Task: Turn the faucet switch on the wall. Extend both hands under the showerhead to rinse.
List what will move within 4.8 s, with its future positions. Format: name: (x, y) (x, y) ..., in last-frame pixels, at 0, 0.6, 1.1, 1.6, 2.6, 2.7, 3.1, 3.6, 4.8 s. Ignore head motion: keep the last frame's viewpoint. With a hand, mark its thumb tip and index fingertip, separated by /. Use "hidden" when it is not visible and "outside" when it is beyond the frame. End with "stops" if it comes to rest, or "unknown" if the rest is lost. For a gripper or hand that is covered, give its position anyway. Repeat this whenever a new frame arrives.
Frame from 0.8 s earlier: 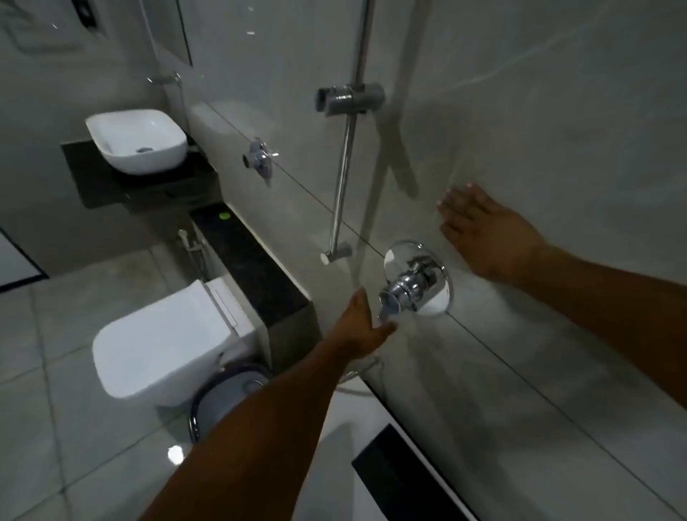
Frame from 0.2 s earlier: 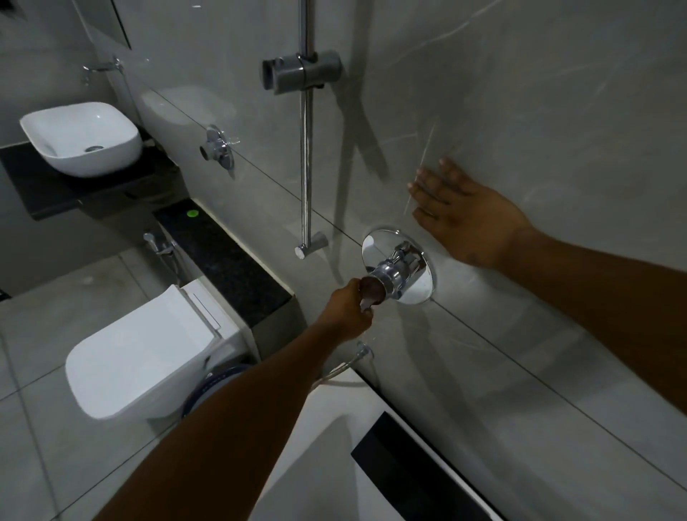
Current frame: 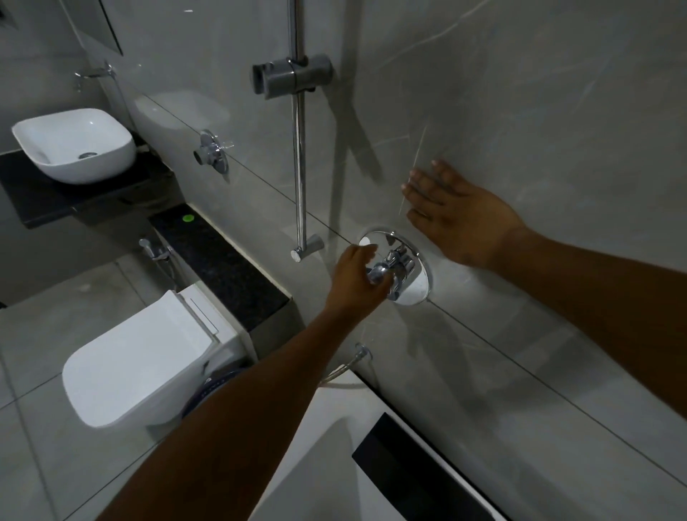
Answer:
chrome faucet handle: (381, 274) (392, 273) (373, 294) hidden hidden hidden hidden hidden hidden
left hand: (392, 273)/(375, 251) (387, 287)/(395, 262) (46, 77)/outside unknown
right hand: (428, 230)/(409, 203) (427, 226)/(414, 202) (149, 44)/(185, 33) unknown

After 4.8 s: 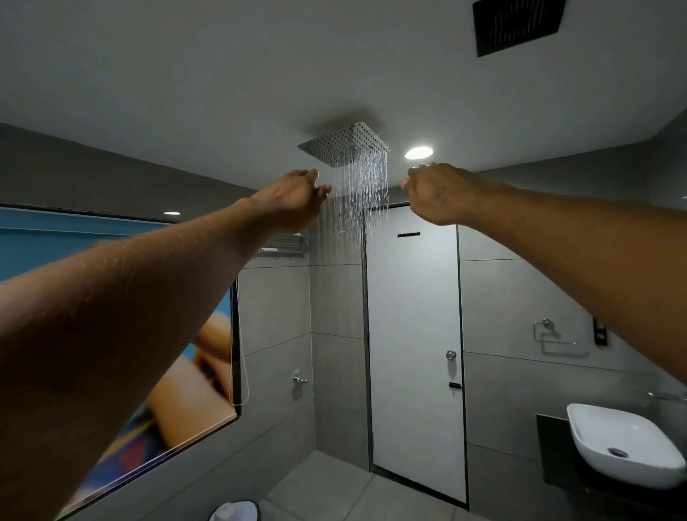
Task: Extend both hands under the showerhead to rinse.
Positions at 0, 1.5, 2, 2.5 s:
left hand: (329, 188)/(310, 175) (336, 193)/(319, 176) (337, 200)/(317, 175) (333, 201)/(315, 175)

